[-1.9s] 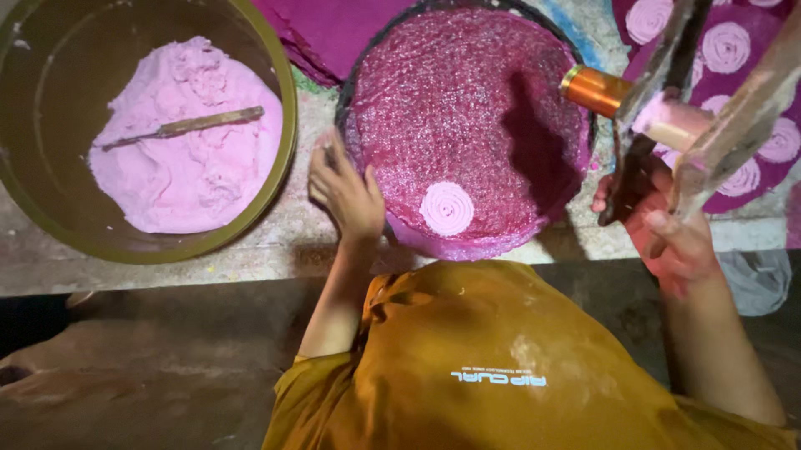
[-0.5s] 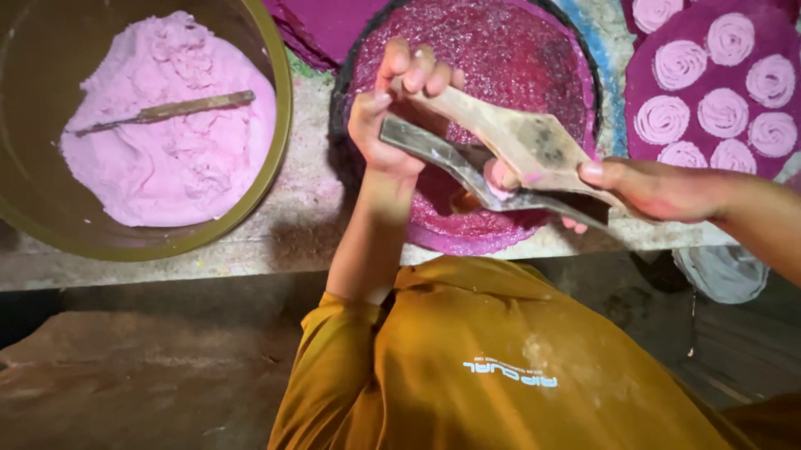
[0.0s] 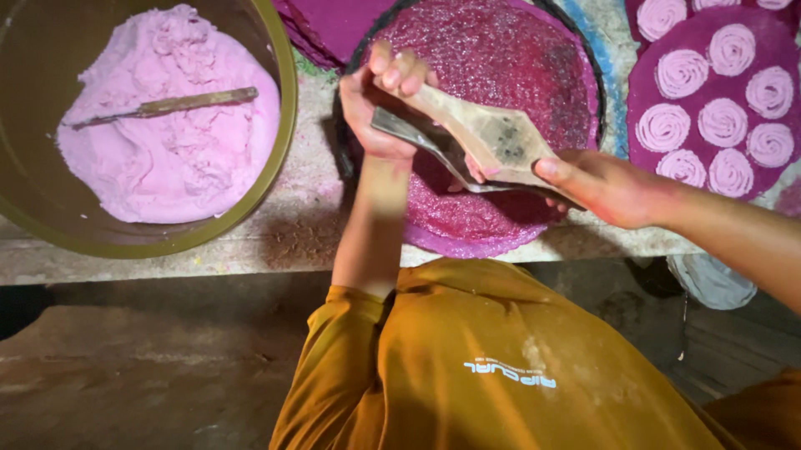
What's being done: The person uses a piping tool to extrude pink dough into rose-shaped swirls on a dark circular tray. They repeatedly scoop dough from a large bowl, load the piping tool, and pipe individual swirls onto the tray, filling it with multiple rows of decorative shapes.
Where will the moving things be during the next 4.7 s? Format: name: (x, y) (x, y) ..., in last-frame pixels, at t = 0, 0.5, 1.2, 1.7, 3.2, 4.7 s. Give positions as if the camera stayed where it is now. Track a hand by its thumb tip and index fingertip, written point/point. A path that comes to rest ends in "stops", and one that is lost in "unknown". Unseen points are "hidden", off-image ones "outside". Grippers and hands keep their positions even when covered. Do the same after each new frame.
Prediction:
wooden dough press with copper nozzle: (494, 150) (518, 139) (519, 126) (534, 171) (571, 124) (610, 146)
left hand: (361, 72)/(377, 78) (370, 51)/(392, 55) (362, 29)/(394, 35) (376, 69)/(405, 77) outside/(475, 6) (452, 149)/(461, 147)
right hand: (546, 163)/(549, 200) (569, 148)/(580, 194) (579, 138)/(580, 181) (596, 181)/(592, 227) (630, 141)/(616, 184) (658, 192)/(597, 175)

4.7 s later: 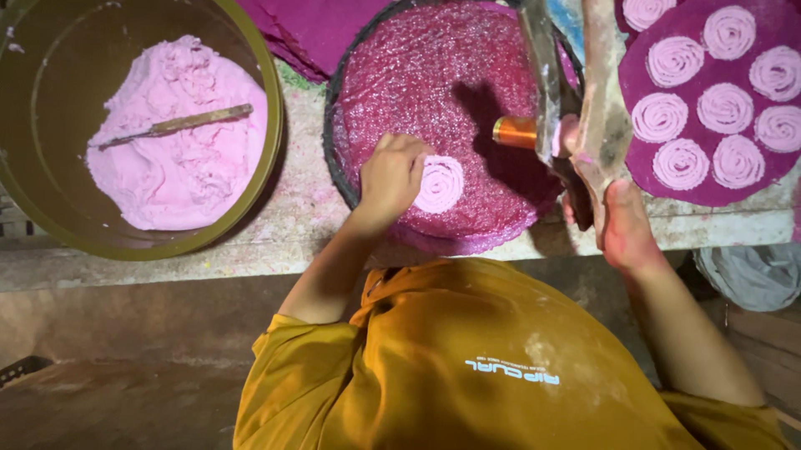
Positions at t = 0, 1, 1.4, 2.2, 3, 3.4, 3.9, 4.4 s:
wooden dough press with copper nozzle: (578, 138) (597, 135) (592, 128) (410, 133) (409, 136) (386, 149) (396, 107) (412, 149)
round black tray with magenta mesh liner: (453, 122) (453, 122) (453, 120) (439, 133) stops
left hand: (422, 154)/(432, 151) (410, 168)/(430, 151) (347, 128)/(321, 102) (261, 102)/(295, 103) (260, 101)/(292, 111) (224, 111)/(263, 119) (228, 59)/(270, 67) (245, 108)/(283, 119)
right hand: (628, 183)/(572, 169) (644, 185)/(583, 160) (641, 174)/(581, 155) (462, 130)/(506, 164) (462, 133)/(492, 148) (440, 150)/(457, 157) (447, 102)/(482, 128) (468, 143)/(508, 185)

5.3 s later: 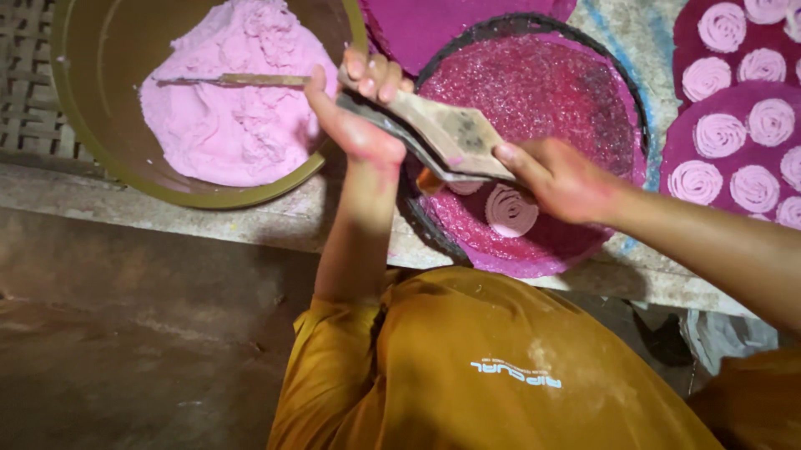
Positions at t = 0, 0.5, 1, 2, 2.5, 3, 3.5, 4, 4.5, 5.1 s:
wooden dough press with copper nozzle: (456, 140) (531, 118) (503, 95) (544, 166) (442, 131) (422, 137) (426, 139) (429, 142) (430, 142) (392, 137)
left hand: (314, 67)/(353, 81) (395, 9)/(431, 39) outside/(372, 7) (447, 57)/(473, 79) (240, 63)/(290, 84) (231, 82)/(277, 97) (250, 83)/(290, 97) (256, 87)/(295, 100) (255, 89)/(295, 102) (210, 97)/(244, 101)
right hand: (502, 148)/(512, 182) (588, 131)/(596, 180) (564, 117)/(562, 161) (593, 186)/(587, 221) (481, 232)/(476, 218) (484, 206)/(484, 203) (489, 173)/(493, 164) (500, 167)/(502, 154) (499, 177)/(500, 167) (499, 155)/(496, 151)

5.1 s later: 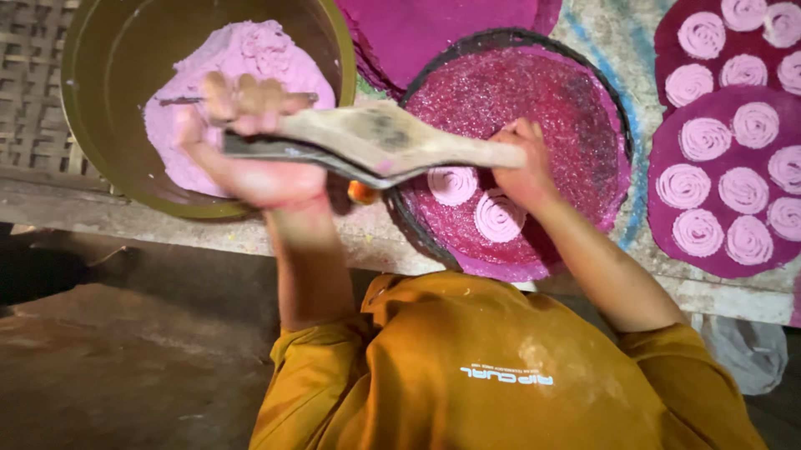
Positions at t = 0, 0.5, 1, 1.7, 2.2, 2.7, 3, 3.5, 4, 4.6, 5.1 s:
wooden dough press with copper nozzle: (376, 140) (219, 200) (193, 198) (263, 222) (503, 273) (552, 357) (305, 246) (183, 156) (115, 139) (75, 152) (84, 153)
wooden-handled knife: (194, 100) (194, 100) (194, 100) (194, 100) (194, 100) (194, 100) (194, 100) (112, 172) (55, 222) (228, 143) (250, 171)
left hand: (188, 112)/(222, 113) (12, 238)/(51, 236) outside/(10, 237) (20, 220)/(66, 233) (507, 298)/(523, 252) (507, 342)/(513, 304) (318, 270)/(327, 242) (213, 194)/(199, 169) (162, 158)/(100, 129) (119, 156)/(57, 131) (124, 156)/(55, 129)
right hand: (494, 151)/(491, 148) (494, 158)/(493, 153) (478, 178)/(484, 166) (372, 169)/(342, 157) (569, 307)/(578, 262) (638, 376)/(602, 346) (575, 270)/(571, 242) (217, 188)/(162, 128) (175, 188)/(135, 160) (287, 155)/(280, 122) (263, 139)/(261, 129)

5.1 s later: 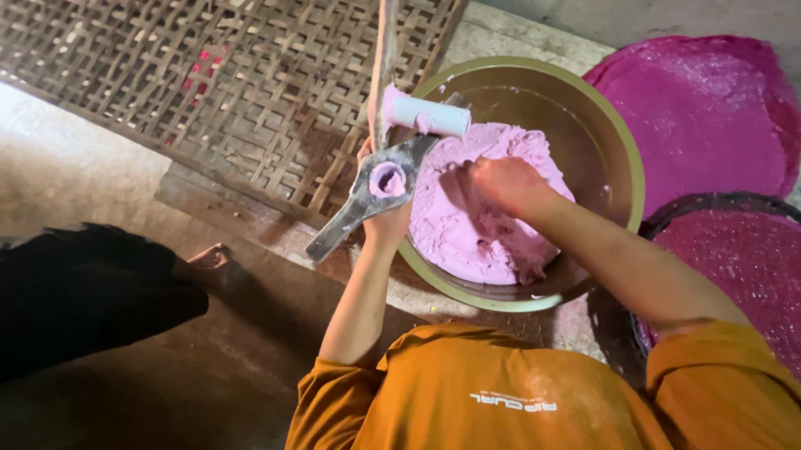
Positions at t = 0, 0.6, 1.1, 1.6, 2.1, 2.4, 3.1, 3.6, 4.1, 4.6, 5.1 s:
wooden dough press with copper nozzle: (388, 162) (411, 154) (478, 184) (445, 159) (450, 144) (468, 163) (471, 181) (443, 157) (434, 137) (694, 308) outside
wooden-handled knife: (498, 208) (537, 246) (541, 189) (475, 173) (494, 198) (534, 196) (621, 205) (495, 187) (499, 211) (479, 162) (479, 162)
left hand: (408, 173)/(383, 142) (430, 162)/(411, 139) (492, 209)/(483, 173) (446, 169)/(429, 139) (449, 168)/(438, 140) (461, 180)/(437, 122) (475, 202)/(473, 164) (450, 179)/(434, 137) (455, 179)/(451, 154) (664, 326)/(662, 299) outside
right hand: (484, 190)/(481, 182) (555, 255)/(535, 239) (532, 210)/(532, 207) (519, 216)/(493, 172) (508, 216)/(503, 189) (549, 203)/(530, 191) (515, 216)/(514, 204) (519, 214)/(508, 184) (521, 205)/(514, 157) outside outside

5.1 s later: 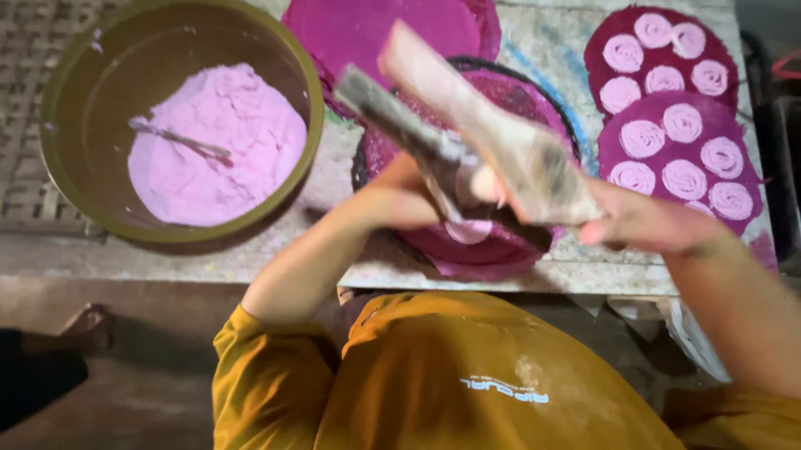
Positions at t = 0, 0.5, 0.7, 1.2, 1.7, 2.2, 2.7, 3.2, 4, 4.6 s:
wooden dough press with copper nozzle: (501, 169) (599, 147) (626, 133) (481, 186) (456, 160) (443, 158) (449, 144) (483, 151) (474, 163) (432, 126)
round black tray with magenta mesh liner: (469, 169) (465, 156) (472, 158) (450, 133) stops
left hand: (488, 217)/(507, 168) (389, 161)/(372, 144) (388, 188)/(360, 173) (373, 97)/(435, 62) (346, 98)/(365, 86) (342, 86)/(348, 83) (344, 73)/(352, 65) (377, 85)/(393, 72) (363, 89)/(380, 83) (320, 42)/(334, 35)
right hand: (568, 246)/(529, 161) (631, 226)/(581, 185) (644, 208)/(593, 175) (539, 201)/(490, 230) (510, 177)/(502, 221) (491, 175)/(498, 222) (495, 160)/(501, 211) (538, 165)/(533, 215) (528, 168)/(525, 224) (479, 137)/(486, 184)

